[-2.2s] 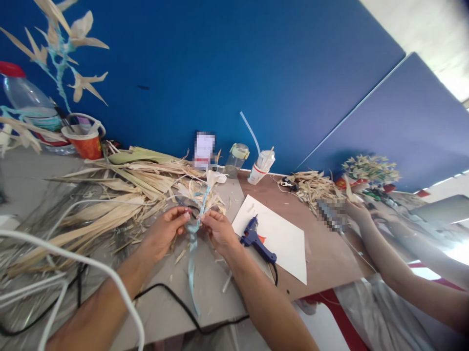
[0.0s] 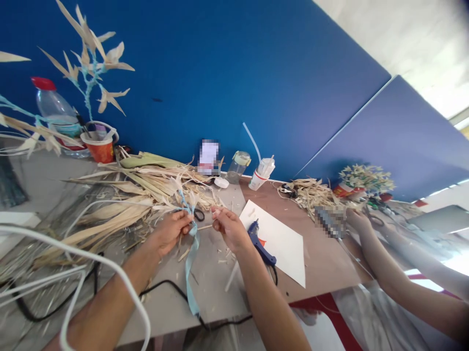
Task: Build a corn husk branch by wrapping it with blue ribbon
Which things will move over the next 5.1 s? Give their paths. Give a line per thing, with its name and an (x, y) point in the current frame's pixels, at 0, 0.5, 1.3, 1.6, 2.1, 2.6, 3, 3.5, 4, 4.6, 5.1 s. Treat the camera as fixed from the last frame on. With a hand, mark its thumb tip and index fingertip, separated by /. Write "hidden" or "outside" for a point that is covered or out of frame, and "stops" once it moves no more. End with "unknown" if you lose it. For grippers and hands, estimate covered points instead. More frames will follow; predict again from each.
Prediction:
blue hot glue gun: (258, 243) (255, 243) (261, 234) (263, 233) (220, 241) (216, 242) (213, 243) (212, 244) (219, 245) (246, 234) (249, 241)
right hand: (214, 211)/(213, 214) (259, 243)/(257, 232) (264, 244)/(262, 236) (261, 244)/(250, 235) (215, 249)/(212, 250) (210, 250)/(211, 249) (207, 252)/(211, 252) (206, 253)/(214, 256) (214, 255)/(223, 255) (241, 241)/(246, 243) (253, 251)/(251, 242)

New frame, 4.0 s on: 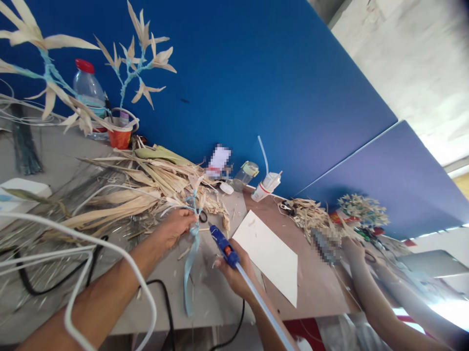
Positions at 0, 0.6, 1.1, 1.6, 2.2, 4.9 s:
corn husk branch with blue ribbon: (195, 217) (196, 217) (195, 217) (194, 215) (185, 205) (197, 216)
blue hot glue gun: (224, 248) (250, 242) (248, 250) (251, 254) stops
small corn husk petal piece: hidden hidden hidden hidden (195, 205) (207, 221)
left hand: (202, 218)/(195, 222) (203, 218)/(196, 220) (202, 218)/(195, 221) (203, 217)/(193, 219) (187, 207)/(188, 206) (203, 220)/(197, 222)
right hand: (216, 258)/(224, 259) (242, 248)/(246, 251) (250, 261)/(249, 252) (237, 225)/(232, 221) (199, 213)/(193, 210) (202, 225)/(202, 230)

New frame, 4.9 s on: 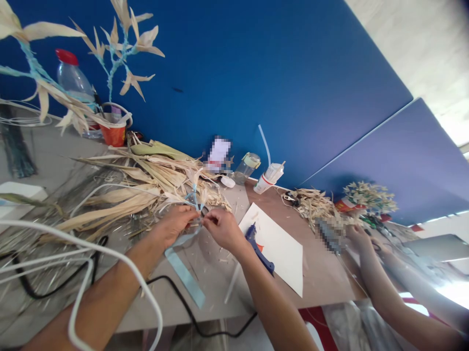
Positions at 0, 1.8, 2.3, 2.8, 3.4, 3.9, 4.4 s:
small corn husk petal piece: (208, 216) (210, 217) (212, 222) (207, 216) (204, 212) (211, 203) (200, 197)
left hand: (204, 215)/(198, 218) (203, 215)/(196, 219) (203, 213)/(196, 219) (206, 213)/(201, 217) (204, 212)/(198, 215) (211, 219)/(209, 214) (204, 211)/(198, 214)
right hand: (203, 221)/(203, 226) (206, 219)/(207, 217) (207, 220)/(203, 223) (203, 221)/(199, 225) (208, 218)/(203, 220) (205, 217)/(202, 222) (199, 243)/(191, 246)

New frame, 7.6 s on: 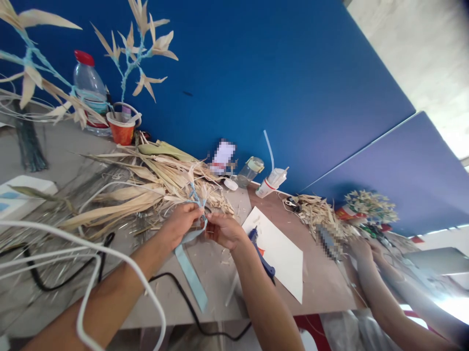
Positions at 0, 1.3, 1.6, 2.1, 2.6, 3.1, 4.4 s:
corn husk branch with blue ribbon: (201, 210) (202, 210) (204, 211) (212, 209) (206, 204) (215, 205) (211, 206)
small corn husk petal piece: (205, 197) (208, 198) (211, 197) (224, 193) (216, 186) hidden hidden
right hand: (205, 214)/(205, 219) (205, 214)/(202, 218) (203, 218)/(207, 217) (208, 213)/(210, 213) (219, 210)/(214, 211) (222, 212)/(216, 205) (216, 212)/(215, 210)

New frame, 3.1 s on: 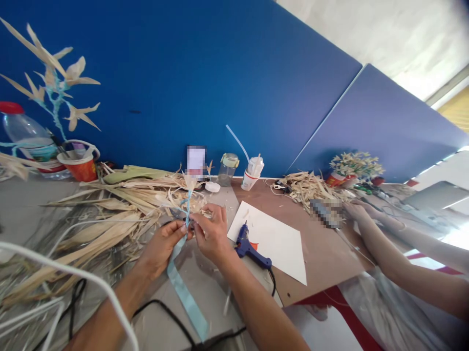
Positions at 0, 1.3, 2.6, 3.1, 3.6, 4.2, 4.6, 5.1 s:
corn husk branch with blue ribbon: (187, 218) (184, 220) (179, 221) (184, 219) (190, 218) (175, 218) (177, 219) (172, 218)
left hand: (191, 228)/(188, 231) (190, 229)/(183, 233) (182, 223)/(185, 219) (182, 225)/(188, 218) (181, 221)/(183, 220) (178, 222)/(179, 222) stops
right hand: (197, 223)/(189, 217) (191, 224)/(191, 222) (180, 236)/(185, 237) (191, 229)/(193, 233) (188, 228)/(193, 232) (183, 231)/(183, 233) (183, 234)/(187, 239) (187, 233)/(192, 241)

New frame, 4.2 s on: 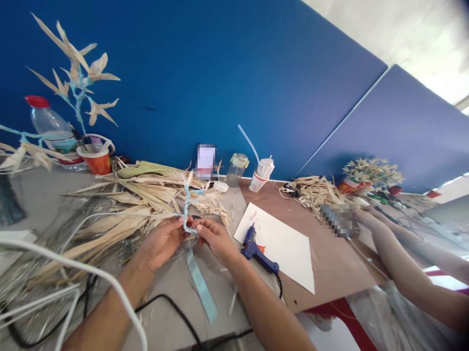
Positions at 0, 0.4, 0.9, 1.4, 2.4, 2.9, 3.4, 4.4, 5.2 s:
left hand: (189, 219)/(189, 219) (188, 220)/(189, 221) (188, 218)/(188, 219) (190, 218)/(186, 218) (191, 218)/(187, 221) (189, 217)/(187, 220) (192, 217)/(194, 219) (196, 221)/(191, 226) (194, 225)/(187, 230)
right hand: (193, 228)/(192, 230) (193, 231)/(196, 237) (196, 230)/(201, 239) (188, 243)/(198, 248) (191, 242)/(197, 249) (184, 247)/(188, 252) (185, 241)/(193, 244) (193, 238)/(196, 244) (192, 236)/(195, 244)

